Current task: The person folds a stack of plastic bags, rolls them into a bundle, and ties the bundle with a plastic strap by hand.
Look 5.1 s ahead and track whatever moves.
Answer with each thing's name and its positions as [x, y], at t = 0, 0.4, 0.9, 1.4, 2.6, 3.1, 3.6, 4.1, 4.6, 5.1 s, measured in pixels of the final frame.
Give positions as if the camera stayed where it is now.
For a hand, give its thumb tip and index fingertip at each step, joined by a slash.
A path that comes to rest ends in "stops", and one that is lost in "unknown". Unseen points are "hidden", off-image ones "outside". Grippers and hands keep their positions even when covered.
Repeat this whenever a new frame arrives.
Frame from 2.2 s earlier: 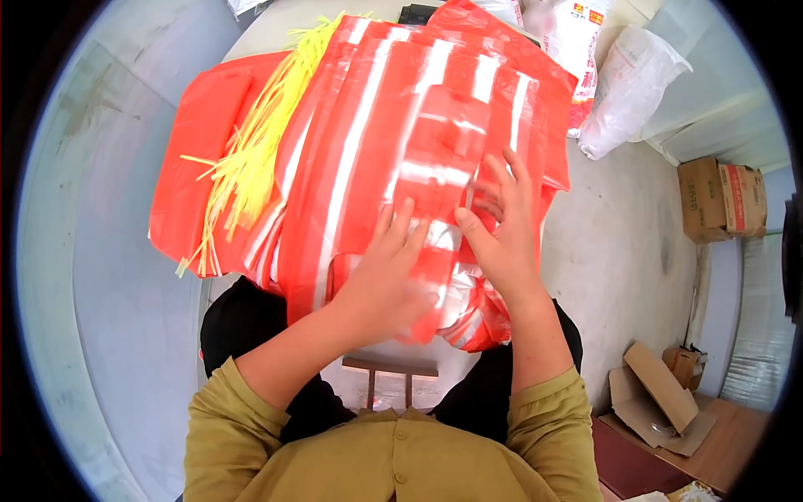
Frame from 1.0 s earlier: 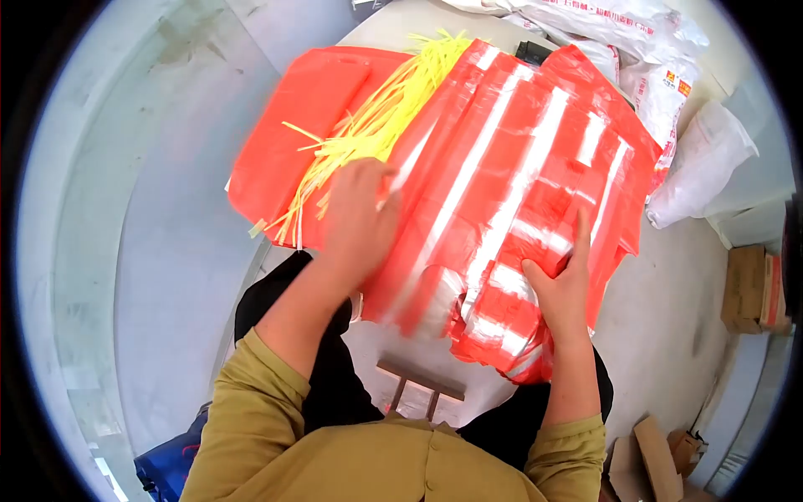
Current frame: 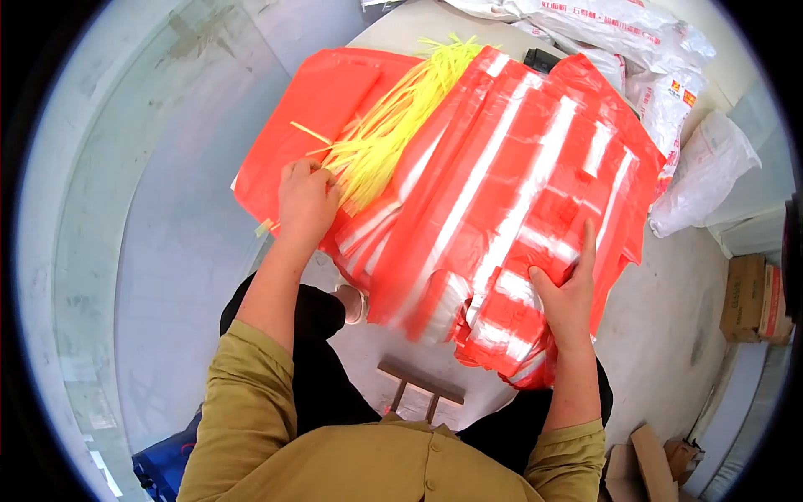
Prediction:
yellow plastic strap: hidden [417, 158] [482, 217] [482, 259] [510, 250] [521, 251] [558, 278] [532, 257] [531, 268] [530, 269]
left hand: [334, 186]/[330, 181] [412, 203]/[417, 206] [505, 320]/[508, 313] [510, 298]/[513, 248] [496, 291]/[509, 261] [465, 254]/[470, 246] [476, 245]/[474, 239] [510, 260]/[519, 252] [522, 280]/[538, 259] [522, 265]/[518, 263]
right hand: [539, 269]/[585, 217] [544, 273]/[587, 219] [547, 290]/[578, 229] [562, 310]/[573, 266] [531, 285]/[516, 255] [530, 279]/[517, 249] [582, 262]/[570, 235] [518, 276]/[519, 252] [528, 269]/[524, 262] [535, 284]/[539, 256]

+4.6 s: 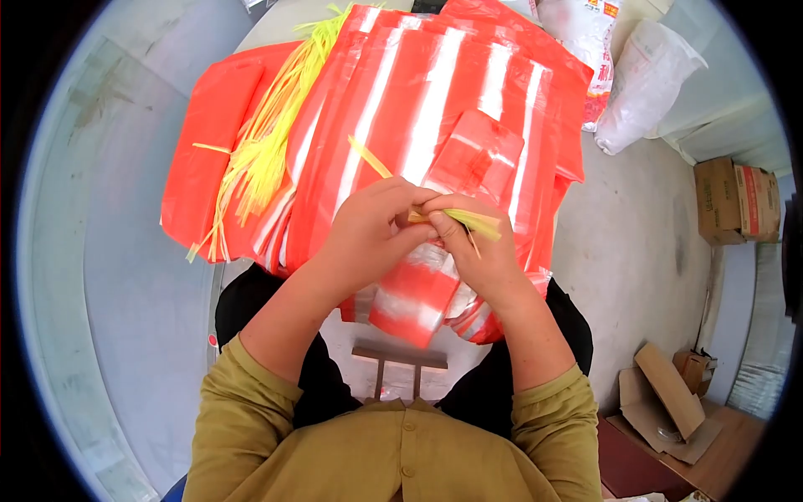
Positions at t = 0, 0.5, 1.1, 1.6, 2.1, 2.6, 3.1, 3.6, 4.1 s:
yellow plastic strap: [433, 213] [432, 215] [431, 221] [438, 223] [446, 223] [445, 227] [444, 221] [440, 216] [434, 216]
left hand: [427, 229]/[438, 201] [422, 213]/[418, 212] [417, 217]/[410, 223] [423, 229]/[428, 220] [425, 223]/[434, 215] [429, 217]/[433, 218] [412, 207]/[395, 205] [415, 207]/[400, 209] [420, 224]/[409, 218]
right hand: [429, 215]/[425, 209] [444, 230]/[432, 198] [439, 233]/[435, 218] [444, 225]/[430, 191] [446, 227]/[442, 178] [445, 226]/[436, 215] [472, 234]/[473, 224] [445, 226]/[442, 223] [441, 221]/[443, 213]

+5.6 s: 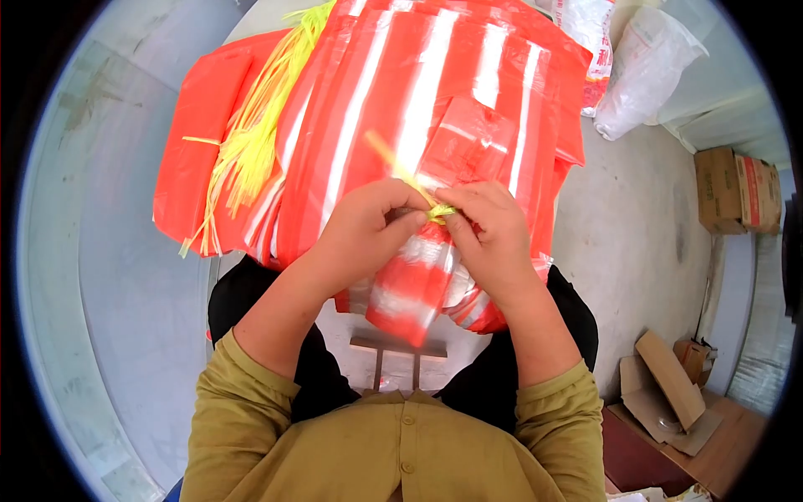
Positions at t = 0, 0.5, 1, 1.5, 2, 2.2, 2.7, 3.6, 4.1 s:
folded red and white plastic bag bundle: [440, 218] [439, 219] [442, 220] [445, 237] [441, 222] [450, 236] [467, 225] [460, 257] [435, 218]
yellow plastic strap: [438, 212] [429, 215] [437, 225] [446, 251] [446, 244] [448, 260] [459, 248] [436, 277] [435, 216]
left hand: [419, 217]/[420, 214] [401, 189]/[404, 186] [410, 220]/[406, 212] [433, 244]/[439, 215] [426, 219]/[439, 218] [433, 233]/[444, 227] [445, 259]/[448, 236] [415, 258]/[424, 265] [424, 235]/[429, 220]
right hand: [450, 212]/[443, 190] [447, 236]/[445, 226] [472, 236]/[478, 224] [486, 211]/[492, 185] [468, 219]/[504, 159] [471, 210]/[484, 159] [501, 180]/[524, 142] [544, 166]/[551, 151] [484, 222]/[500, 178]

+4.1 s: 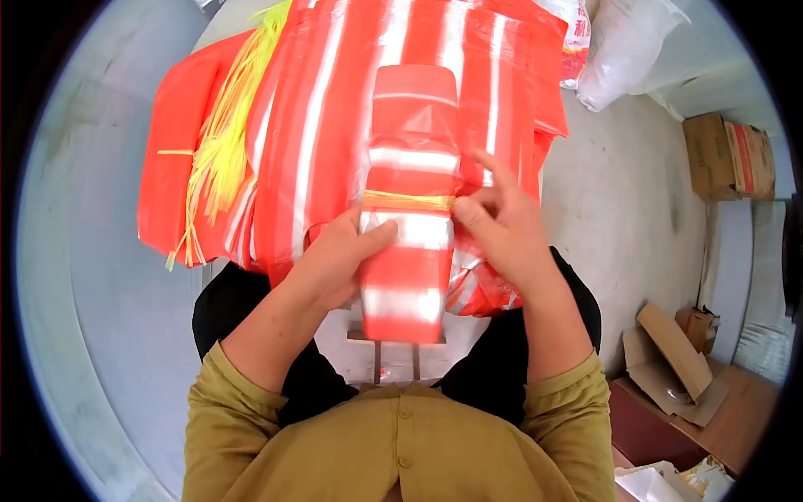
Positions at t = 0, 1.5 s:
left hand: [398, 222]/[404, 206] [369, 186]/[384, 186]
right hand: [460, 202]/[475, 155] [423, 237]/[438, 172]

